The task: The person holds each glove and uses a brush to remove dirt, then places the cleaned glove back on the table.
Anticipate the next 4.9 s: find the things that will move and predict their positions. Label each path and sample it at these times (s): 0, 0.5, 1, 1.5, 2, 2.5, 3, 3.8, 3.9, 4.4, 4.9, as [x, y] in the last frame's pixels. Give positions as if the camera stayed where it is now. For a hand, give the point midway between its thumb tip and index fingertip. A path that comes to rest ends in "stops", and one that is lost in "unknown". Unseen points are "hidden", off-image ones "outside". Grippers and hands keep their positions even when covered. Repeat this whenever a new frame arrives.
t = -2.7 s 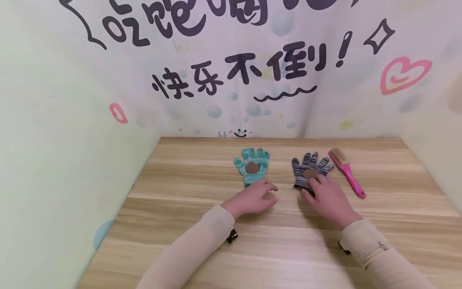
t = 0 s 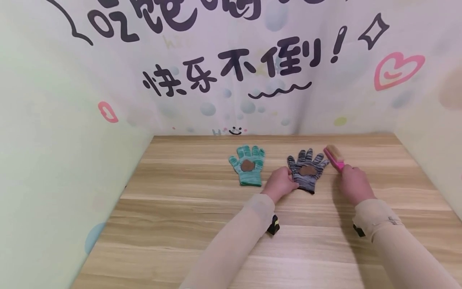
gray striped knit glove: [307, 170] [307, 171] [307, 171] [306, 171] [299, 173] [291, 176] [289, 177] [290, 175] stops
pink cleaning brush: [339, 165] [339, 166] [338, 166] [339, 167] [343, 168] [341, 172] [333, 174] [321, 174] [318, 173] [307, 173] [296, 174]
left hand: [293, 178] [293, 183] [293, 180] [293, 179] [286, 174] [279, 174] [281, 172] [284, 167] [284, 167] [283, 167] [280, 166]
right hand: [342, 175] [344, 176] [344, 177] [344, 180] [343, 183] [339, 182] [332, 183] [321, 182] [318, 181] [307, 181] [295, 180]

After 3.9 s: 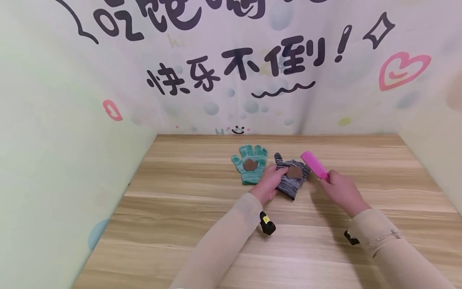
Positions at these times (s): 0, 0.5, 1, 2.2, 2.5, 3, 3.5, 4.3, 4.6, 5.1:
pink cleaning brush: [321, 173] [310, 172] [299, 173] [301, 173] [301, 172] [301, 171] [307, 172] [293, 169] [295, 171] [301, 171]
left hand: [287, 166] [285, 166] [283, 165] [281, 166] stops
right hand: [321, 181] [310, 181] [297, 180] [302, 180] [303, 179] [302, 178] [307, 179] [294, 176] [295, 178] [301, 178]

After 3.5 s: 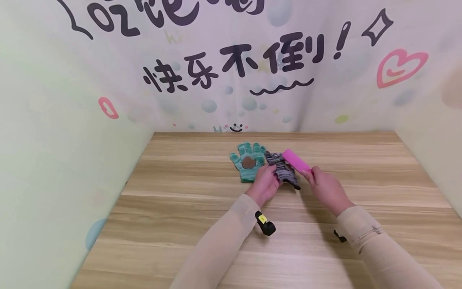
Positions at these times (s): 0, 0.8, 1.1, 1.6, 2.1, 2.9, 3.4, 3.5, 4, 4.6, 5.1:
pink cleaning brush: [305, 169] [292, 167] [294, 168] [300, 168] [301, 169] [303, 165] [294, 165] [293, 165] [296, 167] [300, 168] [301, 169]
right hand: [306, 176] [293, 174] [293, 175] [300, 175] [302, 176] [304, 173] [295, 172] [294, 172] [297, 175] [301, 175] [302, 176]

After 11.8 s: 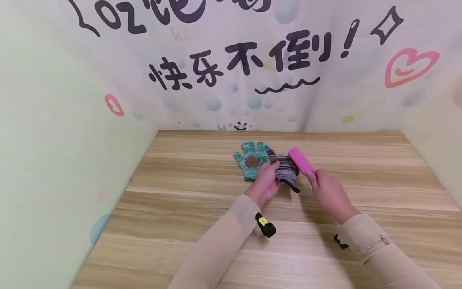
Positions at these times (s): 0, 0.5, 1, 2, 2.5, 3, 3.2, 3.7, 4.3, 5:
pink cleaning brush: [308, 169] [299, 167] [305, 168] [298, 166] [305, 169] [306, 169] [306, 169] [298, 166] [305, 167] [308, 168]
right hand: [309, 176] [301, 174] [306, 175] [300, 174] [306, 176] [307, 176] [307, 176] [300, 173] [306, 175] [309, 175]

